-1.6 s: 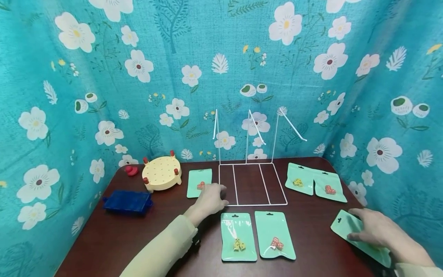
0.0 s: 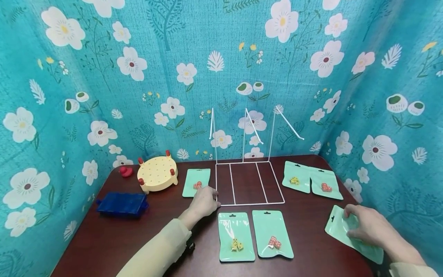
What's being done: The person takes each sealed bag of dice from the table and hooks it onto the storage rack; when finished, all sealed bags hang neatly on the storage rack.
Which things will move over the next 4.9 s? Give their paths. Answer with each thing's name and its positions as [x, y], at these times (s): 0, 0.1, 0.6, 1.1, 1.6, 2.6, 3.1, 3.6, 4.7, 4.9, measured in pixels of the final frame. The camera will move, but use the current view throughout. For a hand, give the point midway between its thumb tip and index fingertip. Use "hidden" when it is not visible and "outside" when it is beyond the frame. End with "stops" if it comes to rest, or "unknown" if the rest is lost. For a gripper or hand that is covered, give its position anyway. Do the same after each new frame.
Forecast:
green sealed bag of yellow dice: [352, 234] [352, 234] [350, 229] [341, 218] [323, 198] [311, 169] [305, 161] [303, 160] [295, 153] [293, 150]
right hand: [351, 228] [351, 228] [353, 219] [346, 209] [333, 193] [326, 166] [320, 158] [317, 155] [308, 147] [306, 145]

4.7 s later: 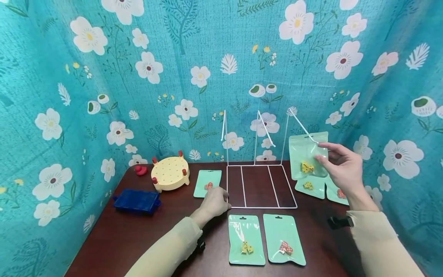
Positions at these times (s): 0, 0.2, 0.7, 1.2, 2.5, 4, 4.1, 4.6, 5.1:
green sealed bag of yellow dice: [309, 156] [306, 154] [302, 147] [298, 141] [291, 130] [289, 126] stops
right hand: [323, 151] [320, 149] [315, 142] [310, 135] [303, 123] [347, 181] [348, 184] [349, 189] [350, 190]

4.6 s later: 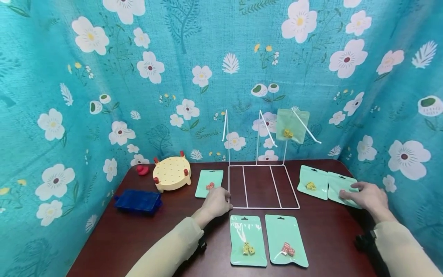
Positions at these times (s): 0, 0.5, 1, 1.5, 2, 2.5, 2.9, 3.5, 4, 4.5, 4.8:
green sealed bag of red dice: [343, 190] [345, 190] [345, 190] [346, 190] [349, 189] [353, 181] [352, 174] [347, 166] [347, 166] [341, 172] [336, 168]
right hand: [352, 190] [353, 191] [354, 192] [355, 192] [359, 188] [365, 180] [364, 173] [360, 165] [361, 165] [356, 172] [352, 170]

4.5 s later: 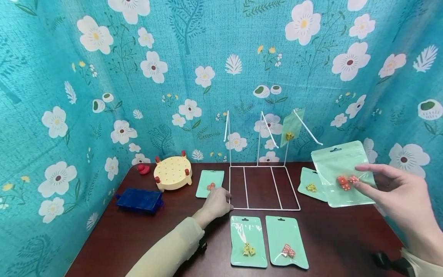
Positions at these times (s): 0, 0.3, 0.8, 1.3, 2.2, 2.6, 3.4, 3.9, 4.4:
green sealed bag of red dice: [343, 174] [338, 170] [329, 166] [329, 169] [320, 164] [316, 159] [304, 146] [303, 141] [300, 137]
right hand: [358, 174] [354, 172] [343, 168] [342, 168] [333, 164] [329, 158] [316, 144] [315, 140] [312, 136]

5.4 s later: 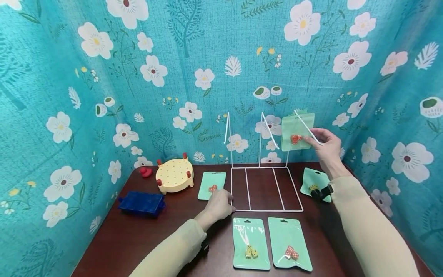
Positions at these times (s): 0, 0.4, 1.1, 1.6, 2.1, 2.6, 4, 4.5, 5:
green sealed bag of yellow dice: [316, 184] [316, 184] [318, 184] [319, 186] [320, 185] [320, 183] [311, 182] [298, 184] [292, 184]
right hand: [312, 133] [325, 154] [330, 184] [329, 185] [330, 186] [334, 184] [325, 178] [316, 181] [311, 182]

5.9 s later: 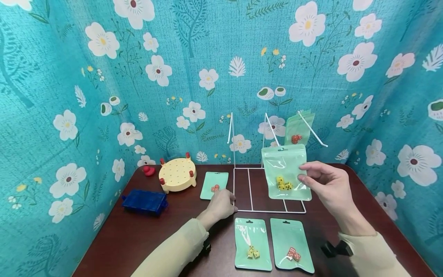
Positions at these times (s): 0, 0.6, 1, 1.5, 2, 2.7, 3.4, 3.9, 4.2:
green sealed bag of yellow dice: [286, 173] [283, 170] [281, 166] [277, 161] [275, 155] [271, 145] [269, 141] stops
right hand: [305, 174] [300, 171] [298, 166] [293, 160] [290, 153] [286, 143] [284, 139] [284, 137] [287, 141]

